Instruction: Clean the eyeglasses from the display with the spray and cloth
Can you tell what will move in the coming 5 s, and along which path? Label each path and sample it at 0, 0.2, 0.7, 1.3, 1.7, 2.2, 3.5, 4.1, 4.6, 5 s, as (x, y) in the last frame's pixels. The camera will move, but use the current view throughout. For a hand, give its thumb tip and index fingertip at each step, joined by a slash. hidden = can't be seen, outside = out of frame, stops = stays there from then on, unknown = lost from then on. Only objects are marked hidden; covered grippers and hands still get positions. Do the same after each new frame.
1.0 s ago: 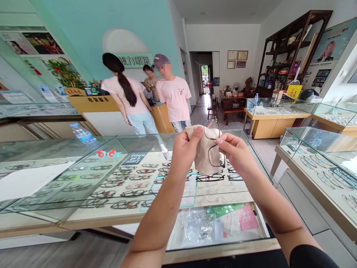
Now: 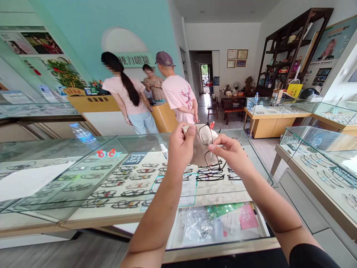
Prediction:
thin dark-rimmed eyeglasses with red tag: (209, 147) (208, 146) (211, 144) (212, 145) (212, 145) (212, 149) (216, 150) (213, 150) (213, 150) (218, 144)
beige cleaning cloth: (201, 146) (203, 146) (205, 144) (208, 142) (209, 141) (207, 145) (211, 150) (210, 150) (210, 149) (201, 145)
left hand: (197, 123)/(194, 132) (199, 122)/(195, 131) (197, 122)/(205, 131) (215, 133)/(210, 136) (216, 137)/(209, 132) (220, 140)/(209, 138) (209, 141)/(209, 141) (220, 150)/(206, 141) (204, 130)/(201, 143) (191, 123)/(195, 128)
right hand: (204, 145)/(213, 150) (204, 144)/(212, 150) (208, 141)/(216, 148) (210, 140)/(216, 147) (209, 143)/(216, 151) (209, 150)/(213, 156) (216, 147)/(219, 153) (214, 148)/(214, 153) (212, 148)/(217, 153) (222, 140)/(222, 147)

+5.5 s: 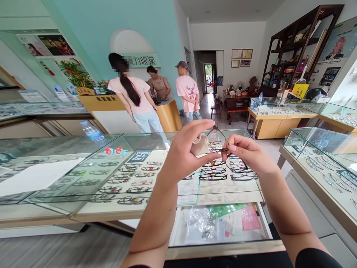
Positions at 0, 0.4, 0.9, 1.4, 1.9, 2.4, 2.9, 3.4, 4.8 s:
thin dark-rimmed eyeglasses with red tag: (222, 146) (226, 148) (217, 130) (222, 128) (222, 128) (221, 127) (220, 126) (219, 126) (222, 126)
beige cleaning cloth: (200, 145) (198, 147) (180, 140) (183, 138) (180, 139) (179, 139) (178, 139) (178, 139) (182, 138)
left hand: (224, 158)/(214, 124) (223, 156)/(213, 127) (214, 139)/(187, 122) (211, 141)/(192, 124) (209, 142)/(192, 124) (208, 140)/(193, 122) (208, 138)/(192, 120) (207, 137)/(191, 119) (204, 135)/(195, 119)
right hand: (227, 144)/(230, 154) (233, 143)/(231, 153) (236, 142)/(247, 124) (243, 137)/(251, 123) (244, 135)/(249, 123) (241, 134)/(245, 121) (240, 134)/(244, 120) (239, 134)/(240, 120) (245, 135)/(251, 121)

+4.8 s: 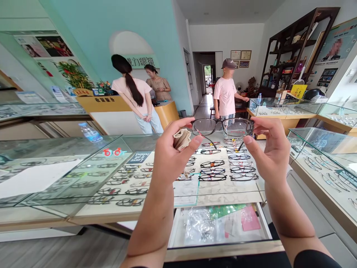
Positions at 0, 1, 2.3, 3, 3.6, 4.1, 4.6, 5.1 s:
thin dark-rimmed eyeglasses with red tag: (221, 127) (221, 127) (214, 125) (219, 129) (220, 130) (220, 130) (220, 131) (231, 162)
beige cleaning cloth: (182, 139) (180, 140) (180, 142) (187, 142) (188, 142) (188, 142) (183, 144) (193, 170)
left hand: (203, 136)/(195, 120) (204, 136)/(193, 120) (206, 138)/(177, 115) (213, 137)/(188, 114) (213, 137)/(192, 114) (214, 141)/(190, 114) (212, 141)/(187, 119) (214, 151)/(218, 138)
right hand: (244, 135)/(249, 121) (245, 135)/(248, 121) (237, 136)/(242, 117) (254, 128)/(247, 122) (254, 127)/(247, 123) (254, 126)/(247, 126) (256, 126)/(245, 125) (221, 162)/(215, 145)

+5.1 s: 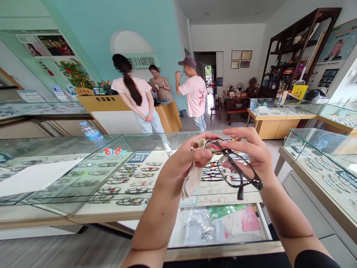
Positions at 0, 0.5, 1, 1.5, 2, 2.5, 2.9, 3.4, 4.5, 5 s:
thin dark-rimmed eyeglasses with red tag: (231, 162) (241, 151) (215, 145) (211, 150) (210, 147) hidden hidden hidden hidden hidden
beige cleaning cloth: (194, 170) (194, 157) (158, 148) (163, 146) (164, 145) (166, 146) (170, 146) (183, 145) (201, 156) (205, 153)
black thick-rimmed eyeglasses: hidden hidden hidden hidden hidden hidden (216, 146) (211, 130) (214, 142) (220, 142)
left hand: (215, 151)/(219, 138) (218, 152)/(219, 145) (181, 141)/(176, 140) (183, 143)/(179, 143) (183, 142)/(179, 141) (184, 141)/(180, 142) (186, 141)/(183, 141) (199, 142)/(194, 144) (213, 141)/(214, 137) (211, 141)/(217, 140)
right hand: (221, 162)/(215, 145) (226, 155)/(225, 147) (215, 151)/(218, 147) (214, 153)/(215, 151) (213, 157)/(214, 151) (211, 156)/(211, 151) (210, 153)/(210, 148) (216, 138)/(211, 134) (222, 138)/(219, 148) (225, 135)/(224, 143)

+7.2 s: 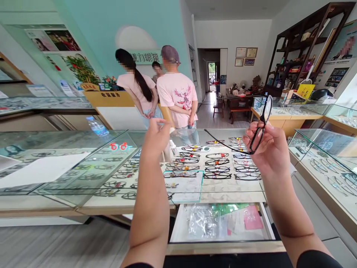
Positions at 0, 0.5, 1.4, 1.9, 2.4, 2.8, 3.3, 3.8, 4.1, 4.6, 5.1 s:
beige cleaning cloth: (168, 149) (151, 142) (190, 141) (202, 154) (196, 160) (199, 161) (200, 166) (170, 151) (166, 154) (171, 151) (178, 146)
black thick-rimmed eyeglasses: (262, 124) (265, 126) (261, 124) (229, 138) (219, 146) (219, 146) (228, 137) (231, 135) (230, 135) (232, 136) (234, 134)
small white spray bottle: (173, 148) (173, 148) (175, 120) (181, 132) (199, 144) (202, 142) (208, 147) (170, 128) (166, 134) (169, 145) (170, 148)
left hand: (169, 124)/(166, 123) (172, 143)/(167, 141) (183, 124)/(179, 123) (166, 108)/(182, 146) (202, 125)/(196, 157) (206, 124)/(199, 155) (217, 135)/(202, 160) (173, 127)/(173, 129) (171, 134)/(169, 136) (176, 148)/(170, 146) (171, 141)/(164, 138)
right hand: (264, 122)/(265, 132) (266, 123)/(266, 130) (264, 119)/(262, 125) (227, 136)/(234, 141) (218, 144)/(225, 148) (219, 143)/(225, 148) (227, 134)/(232, 140) (230, 132)/(236, 139) (230, 133)/(236, 139) (232, 132)/(238, 139) (234, 132)/(240, 138)

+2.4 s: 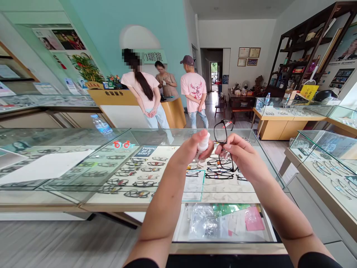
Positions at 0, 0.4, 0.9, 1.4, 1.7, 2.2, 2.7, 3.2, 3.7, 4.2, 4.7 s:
beige cleaning cloth: (200, 159) (202, 161) (203, 166) (173, 150) (168, 153) (174, 150) (181, 145) (191, 139) (217, 155) (222, 155) (234, 148)
black thick-rimmed eyeglasses: (223, 146) (223, 146) (232, 137) (235, 136) (234, 136) (236, 136) (239, 135) (240, 135) (244, 137) (234, 139) (251, 132)
small white spray bottle: (203, 144) (206, 142) (212, 147) (173, 127) (169, 133) (171, 145) (172, 147) stops
left hand: (206, 125)/(200, 156) (210, 124)/(203, 155) (221, 135)/(205, 159) (176, 126)/(176, 128) (173, 133)/(171, 136) (178, 147)/(172, 145) (173, 140)/(166, 137) (189, 134)/(188, 113) (226, 132)/(222, 134) (227, 128)/(223, 132) (234, 134)/(230, 134)
right hand: (222, 144)/(229, 149) (223, 143)/(229, 149) (232, 134)/(236, 141) (234, 132)/(240, 139) (234, 133)/(240, 140) (237, 133)/(242, 139) (238, 132)/(244, 138) (240, 132)/(245, 139) (244, 134)/(249, 142) (233, 136)/(238, 142) (251, 128)/(257, 136)

